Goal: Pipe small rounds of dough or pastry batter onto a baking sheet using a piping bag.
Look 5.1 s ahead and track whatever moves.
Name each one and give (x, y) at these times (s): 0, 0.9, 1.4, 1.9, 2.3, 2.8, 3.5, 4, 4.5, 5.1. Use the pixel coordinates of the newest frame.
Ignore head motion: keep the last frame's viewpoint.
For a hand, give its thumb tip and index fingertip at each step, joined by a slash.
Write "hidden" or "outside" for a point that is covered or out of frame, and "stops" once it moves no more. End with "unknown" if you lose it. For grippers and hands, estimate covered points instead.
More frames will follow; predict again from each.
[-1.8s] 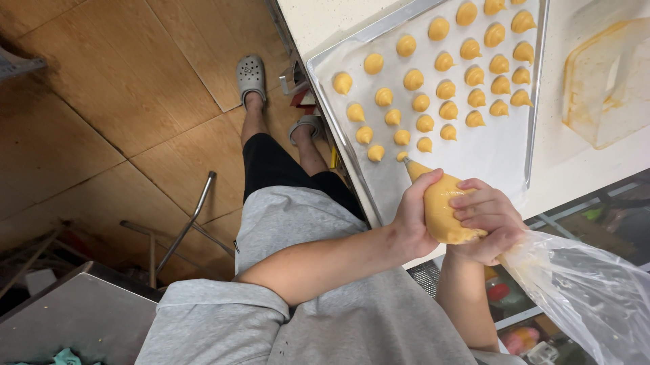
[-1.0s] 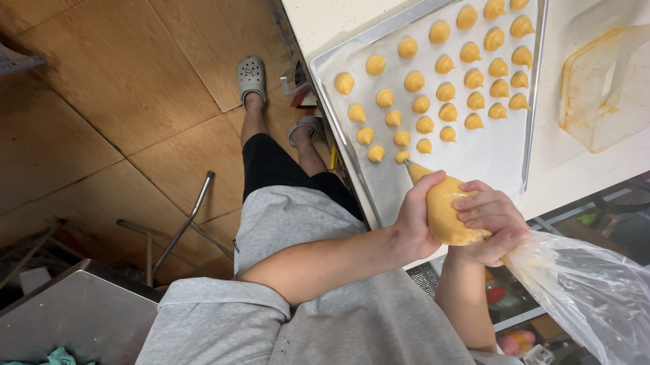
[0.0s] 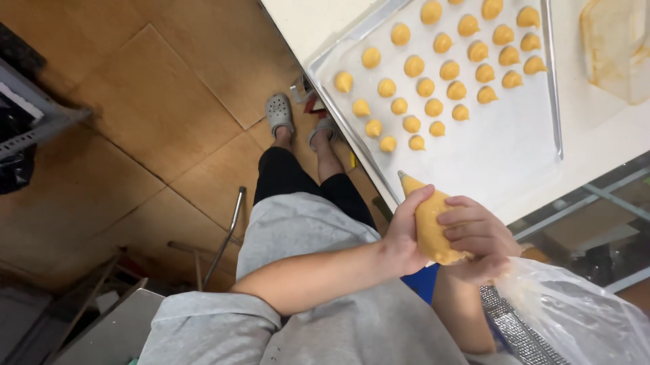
piping bag of yellow batter: (433, 225) (438, 223) (436, 224) (437, 224) (438, 223) (466, 232) (648, 211) outside outside (636, 126)
left hand: (427, 186)/(454, 197) (432, 184)/(458, 196) (431, 184)/(457, 196) (431, 185)/(458, 197) (431, 184)/(460, 196) (450, 188)/(483, 204) (621, 158)/(629, 173) (620, 97)/(636, 106) (619, 79)/(633, 88) (618, 95)/(632, 106)
right hand: (511, 262)/(459, 244) (513, 253)/(463, 240) (512, 253)/(462, 241) (513, 253)/(463, 241) (516, 252)/(467, 241) (558, 275)/(501, 253) outside outside outside outside

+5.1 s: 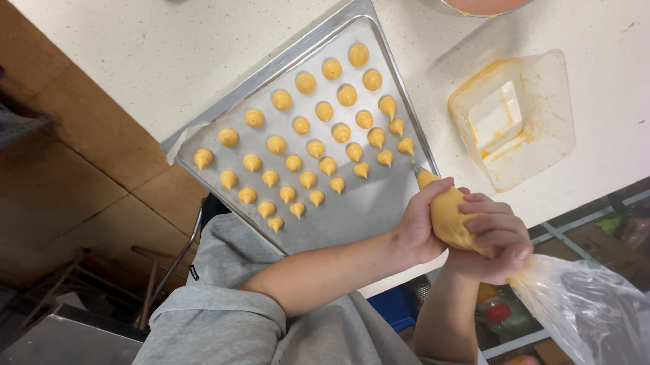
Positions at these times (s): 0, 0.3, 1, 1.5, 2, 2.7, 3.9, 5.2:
piping bag of yellow batter: (451, 218) (451, 218) (449, 218) (450, 219) (450, 220) (437, 237) (425, 226) (416, 240)
left hand: (448, 180)/(462, 191) (447, 179)/(461, 191) (447, 179)/(460, 190) (448, 179)/(461, 192) (448, 180)/(462, 193) (435, 197)/(452, 210) (423, 188)/(438, 202) (418, 202)/(434, 215)
right hand: (528, 249)/(484, 241) (527, 245)/(483, 241) (524, 240)/(481, 239) (529, 243)/(484, 241) (531, 245)/(488, 244) (516, 270)/(475, 264) (492, 247)/(458, 248) (492, 275)/(452, 269)

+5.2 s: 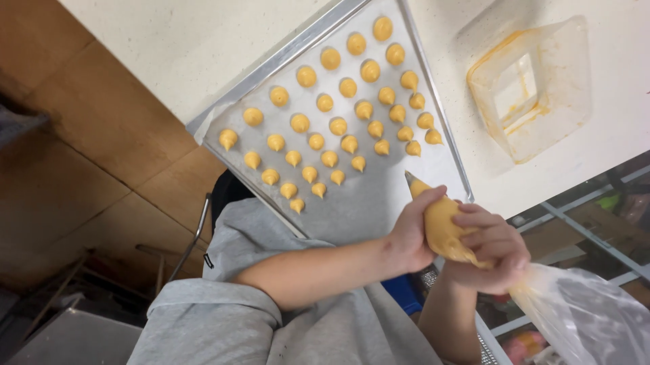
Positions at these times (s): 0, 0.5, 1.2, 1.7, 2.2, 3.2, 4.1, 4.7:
piping bag of yellow batter: (443, 227) (420, 219) (419, 218) (421, 220) (420, 221) (402, 228) (389, 230) (389, 230)
left hand: (441, 189)/(458, 202) (421, 182)/(436, 193) (419, 183)/(436, 195) (419, 182)/(436, 196) (419, 182)/(435, 195) (403, 191)/(418, 201) (392, 189)/(407, 205) (391, 189)/(407, 205)
right hand: (526, 257)/(482, 254) (487, 244)/(450, 242) (481, 238)/(451, 241) (483, 240)/(454, 242) (486, 241)/(454, 242) (461, 259)/(430, 254) (442, 254)/(418, 253) (443, 256)/(420, 256)

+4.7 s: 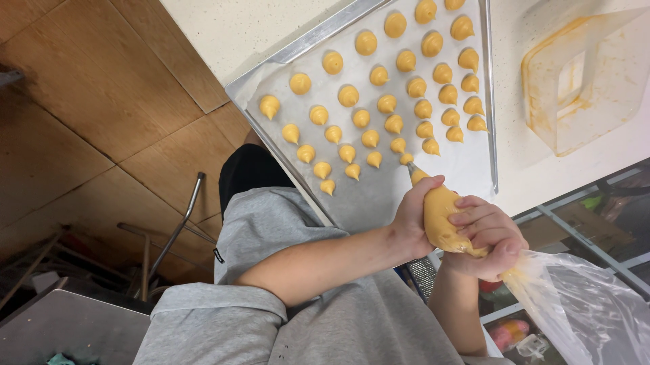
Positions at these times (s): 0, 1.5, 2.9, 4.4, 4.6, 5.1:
piping bag of yellow batter: (441, 218) (430, 213) (432, 207) (448, 221) (447, 230) (430, 218)
left hand: (437, 177)/(456, 194) (424, 171)/(439, 187) (430, 171)/(448, 186) (442, 178)/(466, 196) (441, 187)/(462, 204) (430, 182)/(438, 192)
right hand: (515, 242)/(479, 244) (499, 242)/(463, 241) (497, 218)/(466, 229) (523, 245)/(486, 246) (526, 262)/(485, 257) (496, 238)/(460, 242)

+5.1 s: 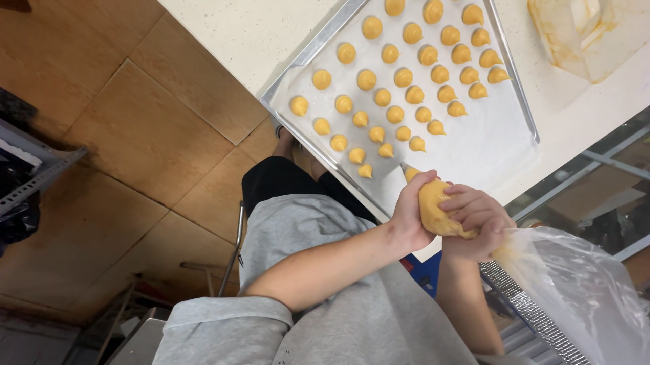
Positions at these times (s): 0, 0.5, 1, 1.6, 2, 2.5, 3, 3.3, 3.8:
piping bag of yellow batter: (435, 209) (435, 205) (434, 208) (436, 208) (437, 208) (457, 214) (417, 210) stops
left hand: (431, 172)/(442, 180) (430, 170)/(449, 183) (429, 172)/(449, 187) (430, 171)/(455, 185) (430, 170)/(455, 185) (440, 172)/(466, 187) (405, 172)/(419, 179) (406, 178)/(422, 185) (408, 177)/(425, 185)
right hand: (498, 219)/(468, 229) (496, 213)/(469, 226) (495, 215)/(468, 229) (499, 215)/(475, 228) (498, 213)/(475, 228) (539, 232)/(497, 234) (500, 232)/(452, 245) (492, 246)/(439, 236) (518, 235)/(456, 243)

